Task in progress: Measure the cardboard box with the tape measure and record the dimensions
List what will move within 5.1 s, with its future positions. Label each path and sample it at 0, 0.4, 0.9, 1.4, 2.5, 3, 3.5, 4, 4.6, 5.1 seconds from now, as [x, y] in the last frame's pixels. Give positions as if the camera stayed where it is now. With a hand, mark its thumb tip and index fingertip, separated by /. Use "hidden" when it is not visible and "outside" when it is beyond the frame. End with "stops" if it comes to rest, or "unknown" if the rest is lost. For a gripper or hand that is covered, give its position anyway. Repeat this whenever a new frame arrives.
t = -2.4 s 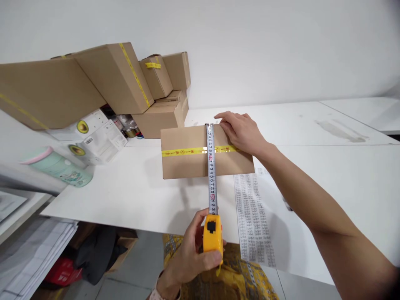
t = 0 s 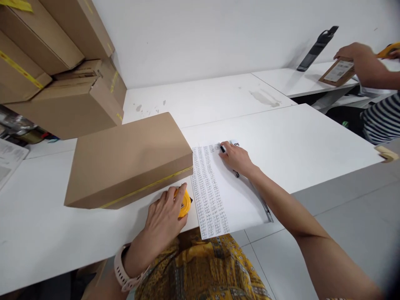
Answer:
black and white pen: [229, 161] [248, 141] [238, 134] stops
left hand: [179, 209]/[184, 186] [216, 214]/[224, 184] [235, 213]/[230, 176] stops
right hand: [222, 152]/[221, 147] [231, 137]/[228, 135] [216, 139]/[219, 144] [216, 141]/[222, 144] [216, 144]/[224, 146] stops

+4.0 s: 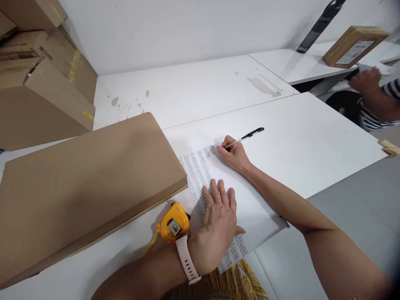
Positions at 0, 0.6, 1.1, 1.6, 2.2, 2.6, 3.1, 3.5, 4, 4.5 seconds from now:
yellow tape measure: [174, 223] [174, 223] [174, 223] [174, 223] [174, 223] [174, 223] [174, 223] [174, 223] [197, 251] outside
black and white pen: [242, 139] [242, 138] [242, 138] [242, 138] [242, 138] [242, 138] [256, 145] [231, 166] stops
right hand: [217, 148]/[225, 150] [217, 147]/[224, 150] [217, 148]/[224, 150] [218, 148]/[225, 149] [219, 148]/[225, 149] [219, 147]/[225, 149] [229, 139]/[230, 139] [234, 147]/[218, 141] [220, 209]/[206, 207] outside/[199, 299]

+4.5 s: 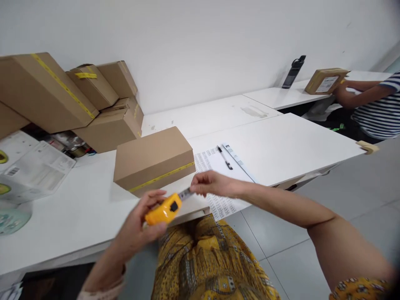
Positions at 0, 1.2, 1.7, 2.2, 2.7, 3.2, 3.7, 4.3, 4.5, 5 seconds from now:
yellow tape measure: [164, 211] [103, 168] [112, 161] [113, 158] [111, 160] [108, 166] [145, 213] [183, 185] [184, 186] [189, 198]
left hand: [164, 215]/[162, 192] [100, 163]/[110, 161] [107, 156]/[117, 155] [107, 154]/[117, 154] [108, 154]/[119, 153] [106, 162]/[119, 160] [148, 211]/[162, 185] [189, 180]/[193, 179] [190, 179]/[194, 178] [202, 207]/[188, 178]
right hand: [188, 184]/[195, 188] [185, 138]/[178, 135] [191, 136]/[187, 136] [190, 136]/[188, 131] [189, 135]/[193, 138] [188, 136]/[191, 140] [178, 122]/[180, 127] [164, 127]/[165, 133] [172, 133]/[167, 138] [174, 109]/[174, 116]

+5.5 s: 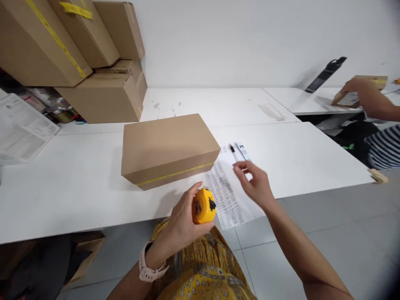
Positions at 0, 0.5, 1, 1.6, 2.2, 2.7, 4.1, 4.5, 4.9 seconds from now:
yellow tape measure: [204, 207] [170, 167] [163, 165] stops
cardboard box with yellow tape: [169, 150] [155, 131] [147, 130] stops
black and white pen: [235, 155] [239, 157] [260, 134] [253, 131] [250, 131] [250, 132] [251, 135] stops
left hand: [207, 221]/[199, 183] [175, 172]/[169, 156] [235, 177]/[233, 161] [245, 174]/[237, 157] stops
right hand: [234, 169]/[233, 169] [235, 153]/[229, 150] [246, 132]/[243, 138] [233, 140]/[236, 143] [233, 144]/[237, 146] stops

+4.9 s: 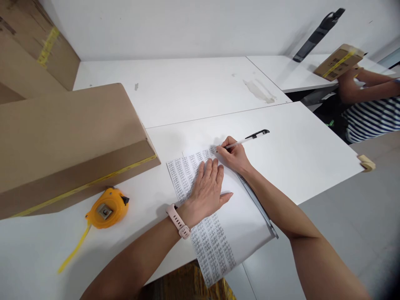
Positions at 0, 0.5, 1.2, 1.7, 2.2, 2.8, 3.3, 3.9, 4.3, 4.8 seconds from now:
yellow tape measure: [107, 208] [107, 208] [107, 208] [107, 208] [107, 208] [107, 208] [107, 208] [114, 208] [130, 241] outside
black and white pen: [242, 141] [241, 141] [241, 141] [241, 141] [242, 141] [242, 140] [235, 163] [219, 183] stops
right hand: [216, 148]/[223, 151] [216, 149]/[223, 151] [216, 150]/[223, 152] [217, 149]/[224, 152] [218, 149]/[224, 151] [218, 150]/[224, 151] [222, 149]/[215, 149] [226, 146]/[219, 135] [180, 188]/[175, 193] [72, 153]/[122, 168]

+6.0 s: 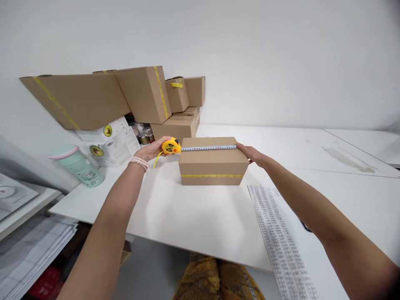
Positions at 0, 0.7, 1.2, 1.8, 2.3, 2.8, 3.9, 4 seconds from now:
yellow tape measure: [171, 147] [180, 171] [230, 179] [233, 192] [178, 190] [210, 214] [205, 220] [209, 222]
left hand: [173, 139]/[175, 146] [184, 172]/[191, 167] [234, 166]/[235, 175] [240, 184]/[236, 187] [183, 187]/[178, 180] [221, 225]/[208, 194] [208, 224]/[210, 205] [210, 225]/[211, 205]
right hand: [236, 142]/[235, 153] [240, 135]/[240, 145] [214, 132]/[217, 139] [216, 130]/[218, 136] [249, 158]/[245, 148] [246, 145]/[247, 150] [237, 142]/[222, 134] [237, 141]/[222, 134]

